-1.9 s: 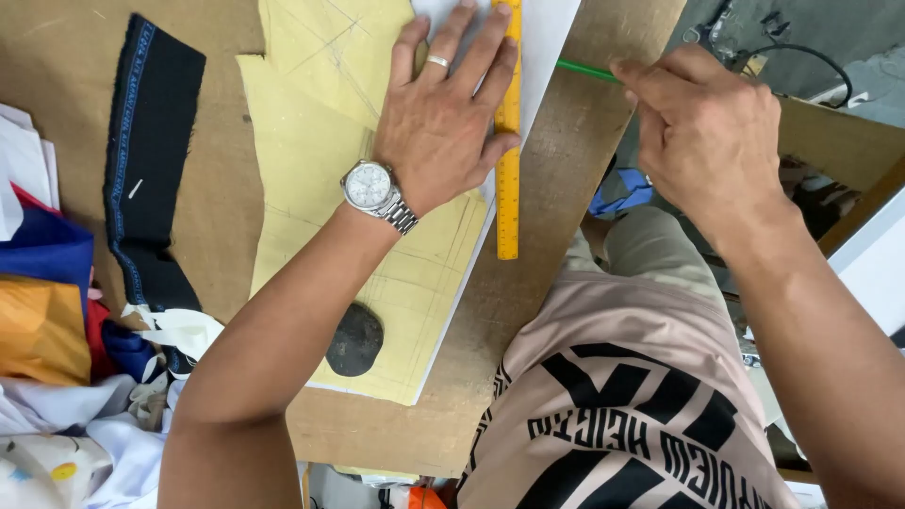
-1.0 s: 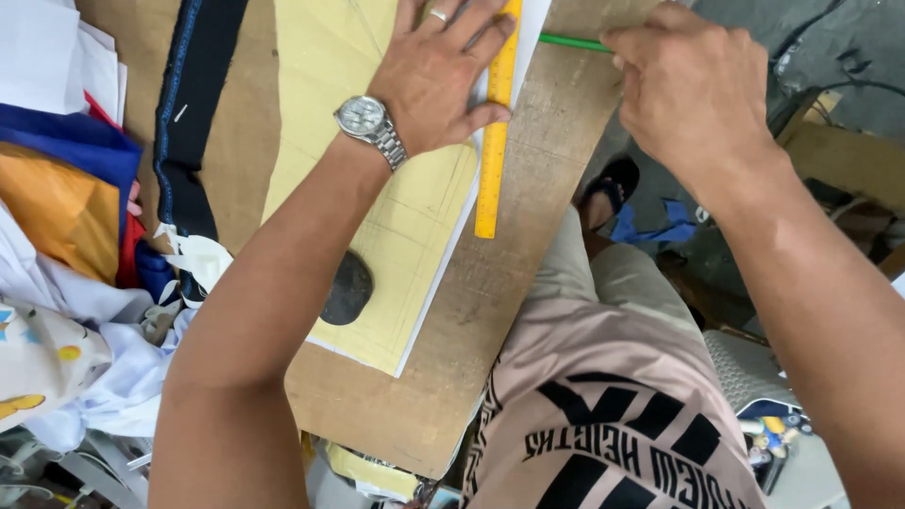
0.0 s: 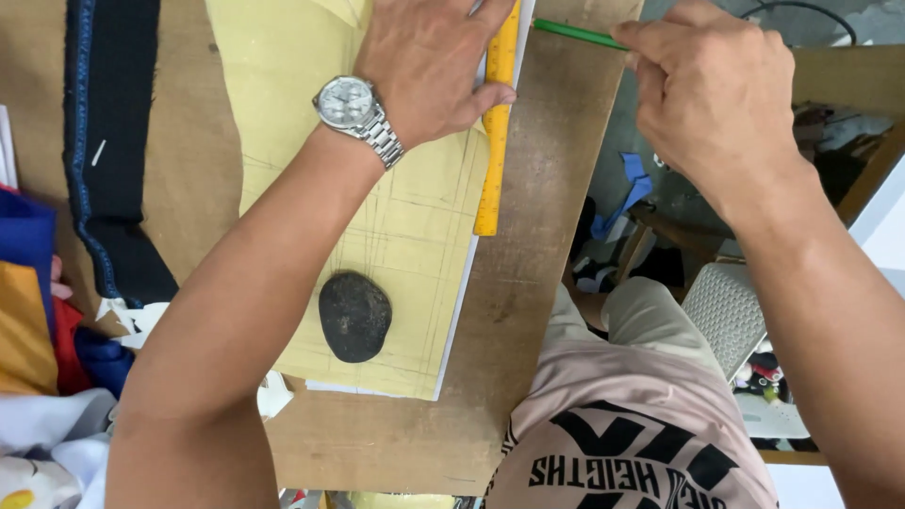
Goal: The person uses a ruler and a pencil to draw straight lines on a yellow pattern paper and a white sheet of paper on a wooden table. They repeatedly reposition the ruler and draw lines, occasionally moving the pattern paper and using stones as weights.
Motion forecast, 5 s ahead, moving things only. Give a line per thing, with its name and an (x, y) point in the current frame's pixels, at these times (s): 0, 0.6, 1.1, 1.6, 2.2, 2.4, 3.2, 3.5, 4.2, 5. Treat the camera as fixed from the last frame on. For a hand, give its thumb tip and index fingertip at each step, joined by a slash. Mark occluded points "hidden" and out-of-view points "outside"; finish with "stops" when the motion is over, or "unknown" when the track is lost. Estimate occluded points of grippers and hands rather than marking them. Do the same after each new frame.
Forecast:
yellow ruler: (501, 68) (503, 76) (497, 92) (496, 106) (495, 123) (494, 123) (482, 152) (481, 156) (479, 161) (463, 230)
green pencil: (591, 37) (586, 70) (589, 66) (569, 121) (575, 108) (576, 110) (570, 108) (576, 109) (591, 112) (542, 192)
left hand: (513, 89)/(499, 2) (514, 96)/(502, 10) (501, 137)/(511, 31) unknown
right hand: (650, 49)/(621, 28) (639, 87)/(616, 60) (650, 85)/(622, 63) (618, 142)/(596, 118) (628, 132)/(604, 108) (631, 133)/(600, 102) (634, 132)/(595, 101) (637, 133)/(591, 99) (641, 130)/(616, 128) (590, 211)/(568, 188)

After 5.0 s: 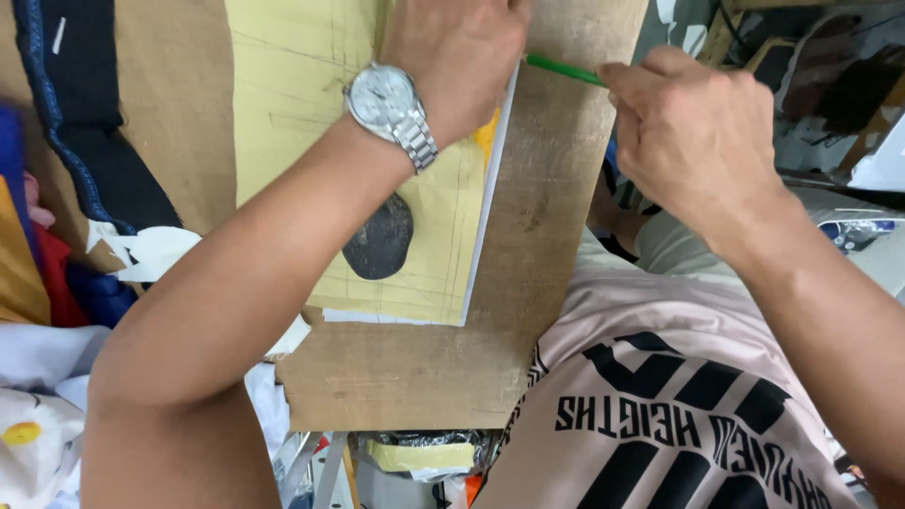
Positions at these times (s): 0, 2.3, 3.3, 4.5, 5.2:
yellow ruler: (488, 127) (464, 201) (457, 254) (451, 261) (439, 252)
green pencil: (577, 73) (555, 138) hidden (656, 331) (765, 196)
left hand: (477, 29)/(495, 31) (455, 196)/(460, 134) (459, 263)/(458, 213) (450, 247)/(462, 211) (459, 254)/(428, 236)
right hand: (635, 88)/(606, 66) (602, 157)/(585, 147) (591, 215)/(590, 230) (674, 337)/(661, 322) (777, 212)/(765, 202)

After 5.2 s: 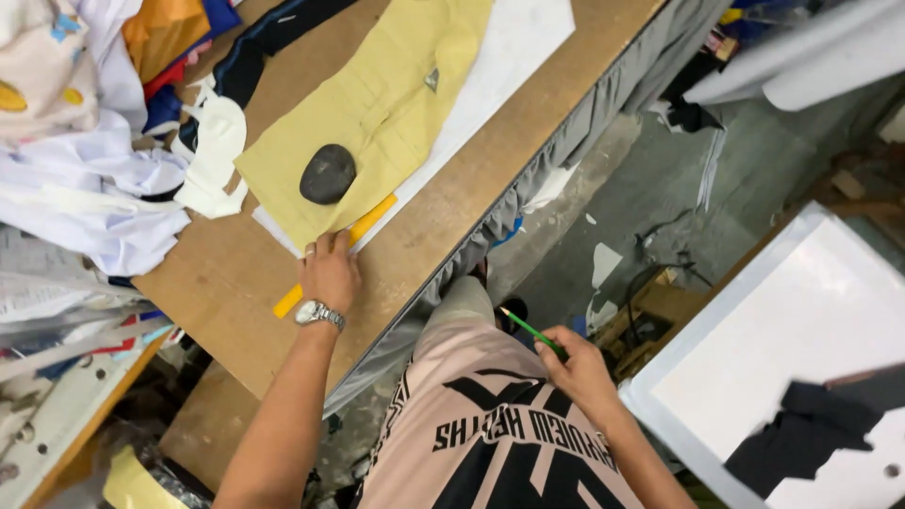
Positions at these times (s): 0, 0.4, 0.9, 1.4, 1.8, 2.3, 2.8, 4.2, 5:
yellow ruler: (344, 247) (350, 272) (490, 68) outside outside outside outside (528, 3) (524, 0)
green pencil: (534, 334) (569, 265) (537, 140) outside outside outside (568, 31) (560, 4) (556, 7)
mottled gray-green oblong stone: (431, 81) (431, 81) (431, 81) (452, 71) (461, 60) (461, 60) (461, 60) (461, 60) (467, 69)
yellow pattern paper: (385, 106) (385, 106) (385, 106) (385, 106) (385, 111) (404, 95) (419, 105) (404, 102) (402, 107)
left hand: (354, 257)/(345, 234) (358, 271)/(360, 259) (488, 99)/(482, 98) (500, 66)/(475, 63) (534, 87)/(513, 74) (579, 60)/(537, 40) (497, 118)/(470, 116) (377, 171)/(312, 197) (481, 98)/(452, 80)
right hand: (536, 347)/(534, 340) (566, 275)/(566, 272) (535, 159)/(525, 140) (650, 5)/(662, 14) (667, 14)/(682, 22) outside (573, 34)/(559, 25) (562, 30)/(570, 2) (562, 21)/(553, 2)

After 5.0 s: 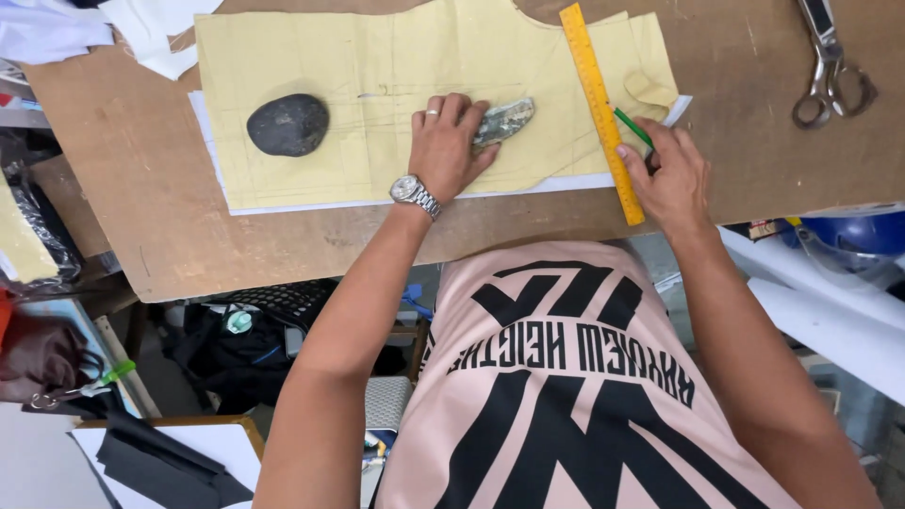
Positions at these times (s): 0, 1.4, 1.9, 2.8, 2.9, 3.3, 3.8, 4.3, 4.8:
yellow ruler: (602, 113) (685, 147) stops
green pencil: (635, 129) (572, 181) (587, 177) (545, 142) (564, 143) (610, 128) (310, 81) (294, 100) (307, 117)
yellow pattern paper: (417, 92) (419, 112) (418, 116) (421, 101) (421, 101) (421, 101) (392, 93) (374, 85) (375, 100)
left hand: (498, 148)/(487, 106) (530, 181)/(524, 169) (526, 184)/(528, 167) (519, 184)/(521, 159) (450, 169)/(443, 140) (294, 178)/(260, 165) (273, 177)/(247, 181) (278, 180)/(254, 181) (271, 185)/(247, 186)
right hand: (625, 149)/(639, 119) (586, 187)/(586, 156) (588, 183)/(589, 157) (556, 149)/(555, 140) (559, 148)/(562, 140) (588, 129)/(594, 120) (305, 126)/(308, 64) (311, 155)/(288, 77) (322, 164)/(293, 90)

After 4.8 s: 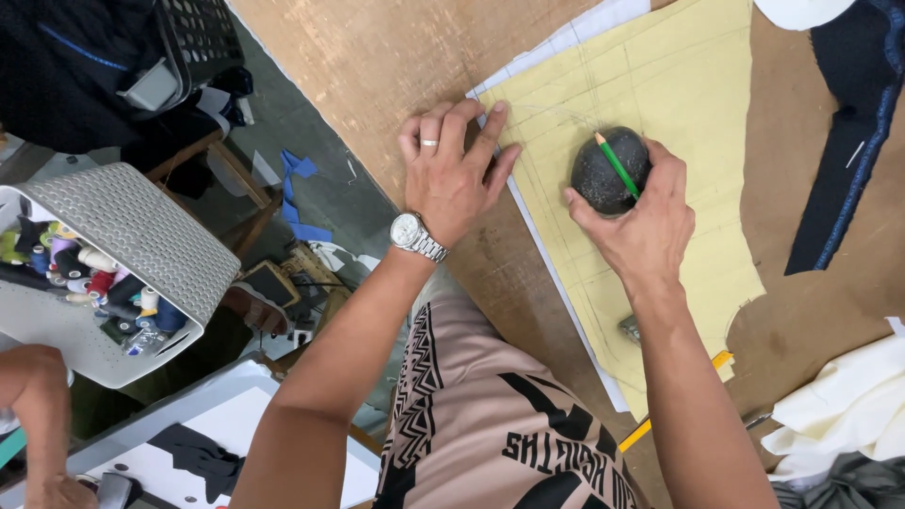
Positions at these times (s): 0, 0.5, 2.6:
green pencil: (619, 168) (640, 179) (646, 370)
dark round stone: (611, 171) (593, 169) (593, 169)
mottled gray-green oblong stone: (631, 328) hidden (633, 351)
yellow pattern paper: (643, 226) (629, 263) (629, 263)
left hand: (518, 143)/(503, 106) (531, 148)/(557, 98) (590, 335)/(596, 321)
right hand: (564, 196)/(646, 139) (596, 211)/(681, 165) (630, 366)/(659, 367)

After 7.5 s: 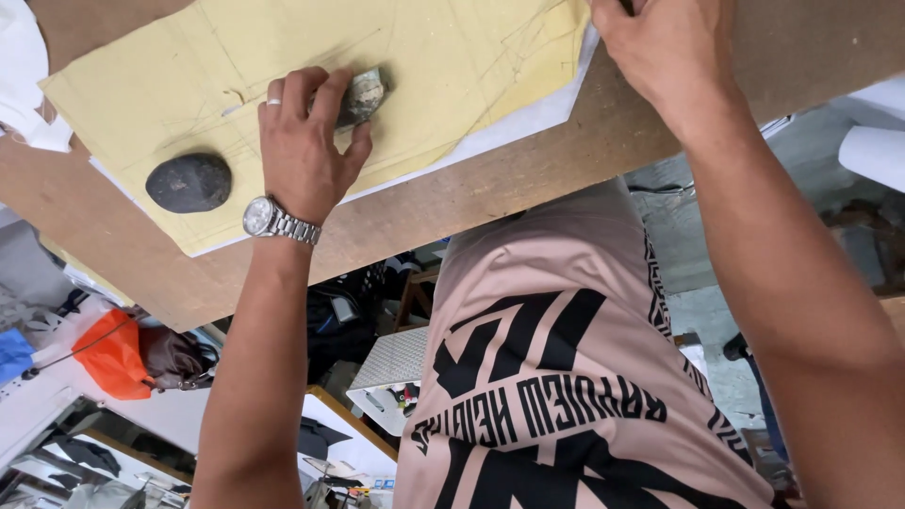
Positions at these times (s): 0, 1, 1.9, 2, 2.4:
green pencil: hidden (580, 59) outside outside outside
left hand: (364, 123)/(347, 72) (550, 72)/(551, 45) (552, 69)/(561, 21) (552, 74)/(560, 24) (563, 82)/(562, 29)
right hand: outside/(655, 20) (586, 48)/(576, 29) outside (690, 31)/(712, 21) outside

